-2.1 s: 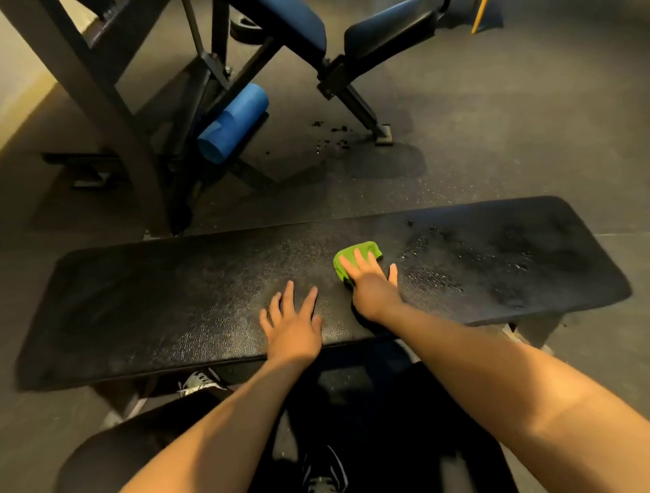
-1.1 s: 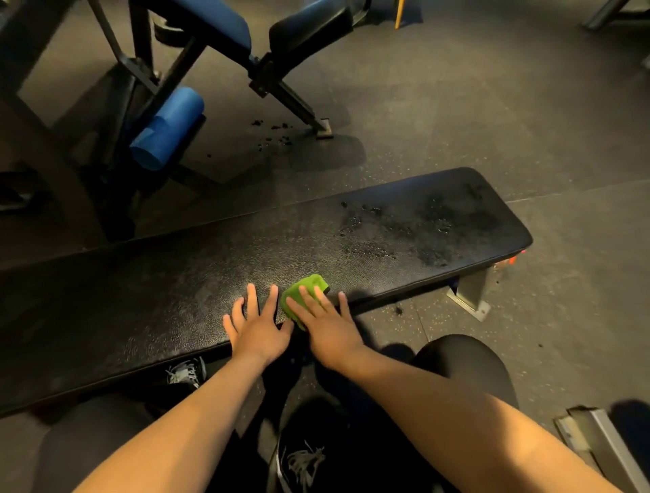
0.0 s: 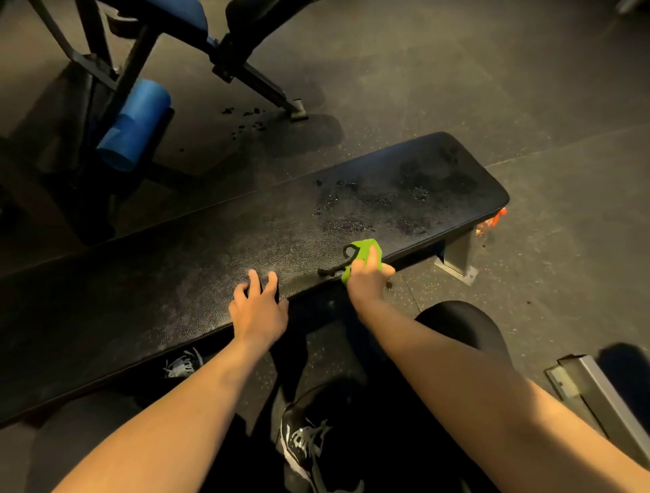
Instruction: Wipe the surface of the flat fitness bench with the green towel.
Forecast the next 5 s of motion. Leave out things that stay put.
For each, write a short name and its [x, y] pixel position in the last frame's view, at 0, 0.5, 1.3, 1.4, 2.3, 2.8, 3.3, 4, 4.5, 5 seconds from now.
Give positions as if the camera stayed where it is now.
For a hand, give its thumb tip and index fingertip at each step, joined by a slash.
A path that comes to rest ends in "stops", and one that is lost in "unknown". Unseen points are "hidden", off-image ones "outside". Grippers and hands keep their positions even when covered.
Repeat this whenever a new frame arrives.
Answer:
green towel: [364, 258] [351, 261] [381, 248] [381, 248] [329, 294] [338, 286] [368, 228] [309, 237] [300, 230] [357, 233]
left hand: [284, 296]/[271, 270] [296, 296]/[290, 271] [280, 304]/[291, 269] [280, 305]/[291, 269] [329, 275]/[334, 270] [334, 272]/[346, 277] [318, 271]/[293, 246] stops
right hand: [348, 255]/[357, 246] [355, 272]/[355, 257] [378, 252]/[392, 247] [384, 248]/[396, 253] [325, 288]/[322, 268] [341, 278]/[337, 265] [353, 233]/[370, 223] [315, 263]/[301, 235] [306, 254]/[292, 231] [351, 254]/[351, 228]

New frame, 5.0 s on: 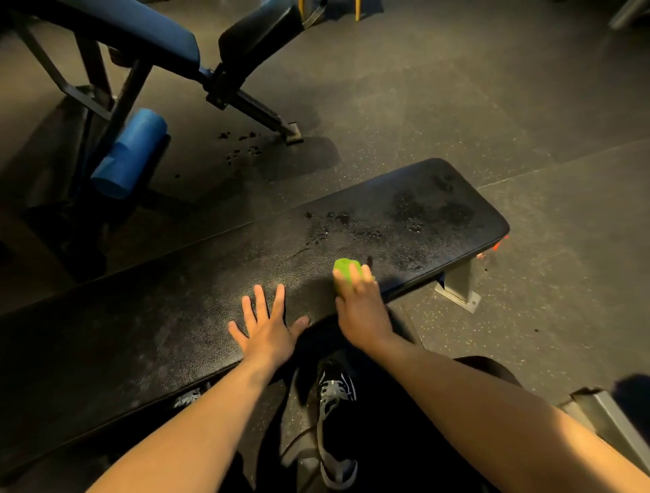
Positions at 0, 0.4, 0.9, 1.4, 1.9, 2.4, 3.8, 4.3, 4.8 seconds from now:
green towel: [346, 271] [365, 264] [324, 243] [286, 242] [269, 221] [223, 240] [299, 211] [289, 216] [299, 253]
left hand: [306, 315]/[281, 284] [305, 316]/[279, 286] [288, 313]/[251, 279] [271, 297]/[250, 275] [264, 283]/[231, 256] [263, 284]/[223, 264] [282, 270]/[274, 245] [292, 265]/[276, 245] [295, 265]/[283, 245]
right hand: [340, 295]/[341, 265] [364, 290]/[362, 254] [330, 267]/[317, 236] [297, 262]/[279, 238] [281, 236]/[261, 218] [238, 249]/[212, 238] [310, 226]/[290, 202] [303, 229]/[281, 211] [312, 269]/[291, 251]

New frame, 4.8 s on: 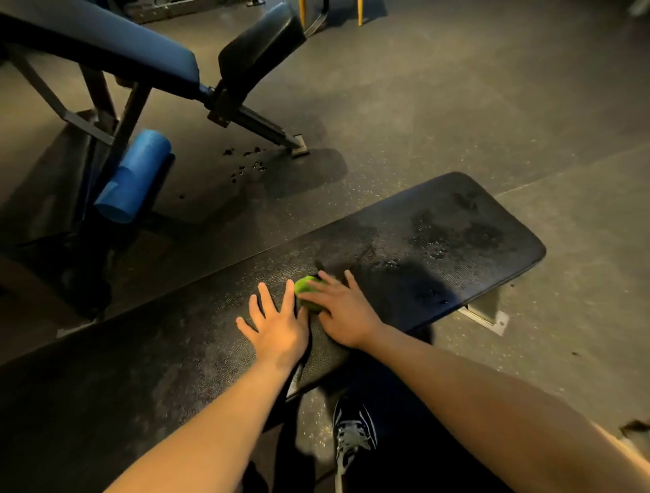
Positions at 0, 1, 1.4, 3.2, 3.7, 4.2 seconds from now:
green towel: [309, 291] [414, 318] [385, 349] [446, 317] [443, 291] [408, 302]
left hand: [305, 303]/[291, 280] [330, 373]/[323, 337] [332, 378]/[323, 339] [376, 353]/[376, 329] [373, 352]/[371, 324] [370, 350]/[376, 314]
right hand: [323, 309]/[299, 289] [401, 340]/[411, 310] [381, 365]/[384, 340] [454, 310]/[452, 293] [450, 314]/[432, 303] [430, 325]/[409, 313]

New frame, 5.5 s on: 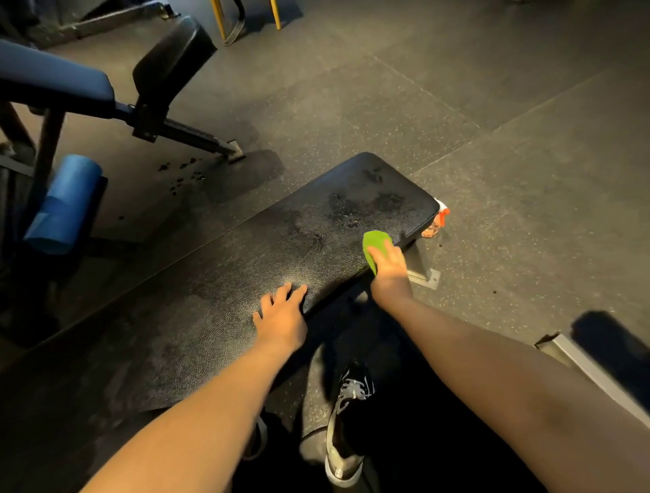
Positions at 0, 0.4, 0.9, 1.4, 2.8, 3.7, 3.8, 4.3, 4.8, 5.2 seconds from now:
green towel: [376, 247] [337, 296] [352, 285] [315, 267] [369, 229] [358, 267] [366, 249] [322, 235] [272, 234] [302, 201]
left hand: [292, 320]/[302, 283] [294, 321]/[302, 283] [293, 324]/[304, 283] [299, 289]/[293, 270] [324, 292]/[302, 263] [327, 297]/[315, 275] [325, 288]/[315, 274] [318, 272]/[292, 249] [296, 261]/[248, 240] [298, 262]/[247, 239]
right hand: [384, 282]/[368, 248] [334, 302]/[344, 285] [348, 288]/[362, 276] [321, 285]/[313, 272] [378, 258]/[364, 228] [355, 278]/[350, 259] [365, 257]/[361, 233] [335, 252]/[318, 229] [283, 258]/[264, 228] [306, 225]/[293, 203]

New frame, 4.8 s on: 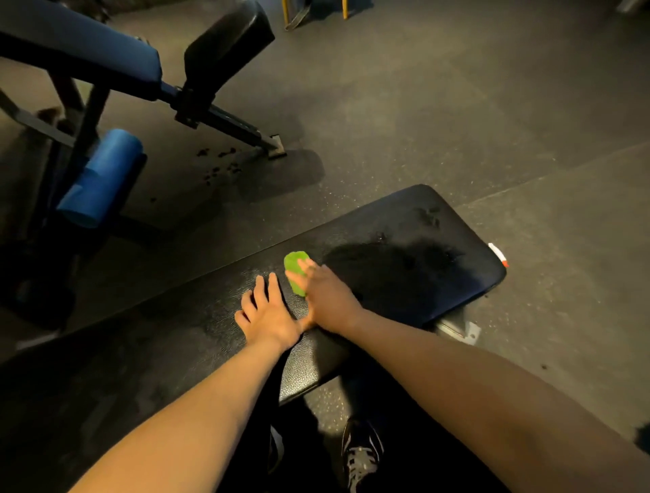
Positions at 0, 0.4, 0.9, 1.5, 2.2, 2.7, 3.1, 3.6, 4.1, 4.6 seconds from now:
green towel: [298, 271] [339, 238] [347, 222] [333, 217] [353, 226] [378, 236] [340, 290] [368, 305] [436, 293] [413, 322]
left hand: [319, 311]/[269, 272] [322, 313]/[268, 271] [315, 302]/[273, 266] [316, 302]/[274, 266] [315, 301]/[285, 268] [343, 316]/[310, 279] [355, 330]/[332, 298] [359, 353]/[336, 311] [365, 347]/[347, 312] [379, 354]/[376, 312]
right hand: [305, 301]/[290, 263] [339, 268]/[328, 238] [353, 248]/[344, 223] [338, 239]/[331, 218] [358, 255]/[346, 228] [386, 267]/[374, 236] [357, 319]/[337, 290] [379, 337]/[359, 304] [441, 329]/[429, 293] [398, 348]/[420, 345]

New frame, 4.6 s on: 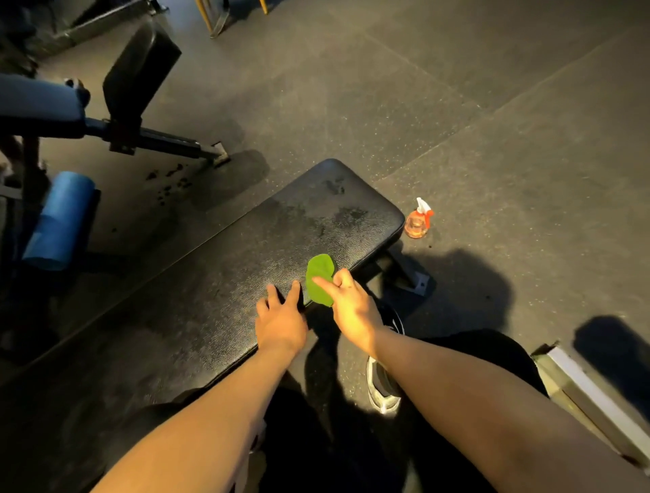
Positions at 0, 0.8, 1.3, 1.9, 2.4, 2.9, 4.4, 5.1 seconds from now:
green towel: [320, 278] [373, 240] [362, 249] [371, 233] [394, 215] [368, 222] [365, 192] [359, 195]
left hand: [301, 312]/[294, 279] [319, 315]/[308, 274] [328, 303]/[324, 261] [333, 306]/[326, 262] [332, 303]/[324, 262] [331, 283]/[319, 249] [339, 279]/[305, 243] [319, 273]/[284, 244]
right hand: [310, 303]/[331, 297] [367, 264]/[364, 241] [364, 261]/[360, 247] [367, 253]/[364, 245] [395, 234]/[393, 218] [372, 241]/[365, 228] [363, 215]/[360, 193] [357, 223]/[352, 205]

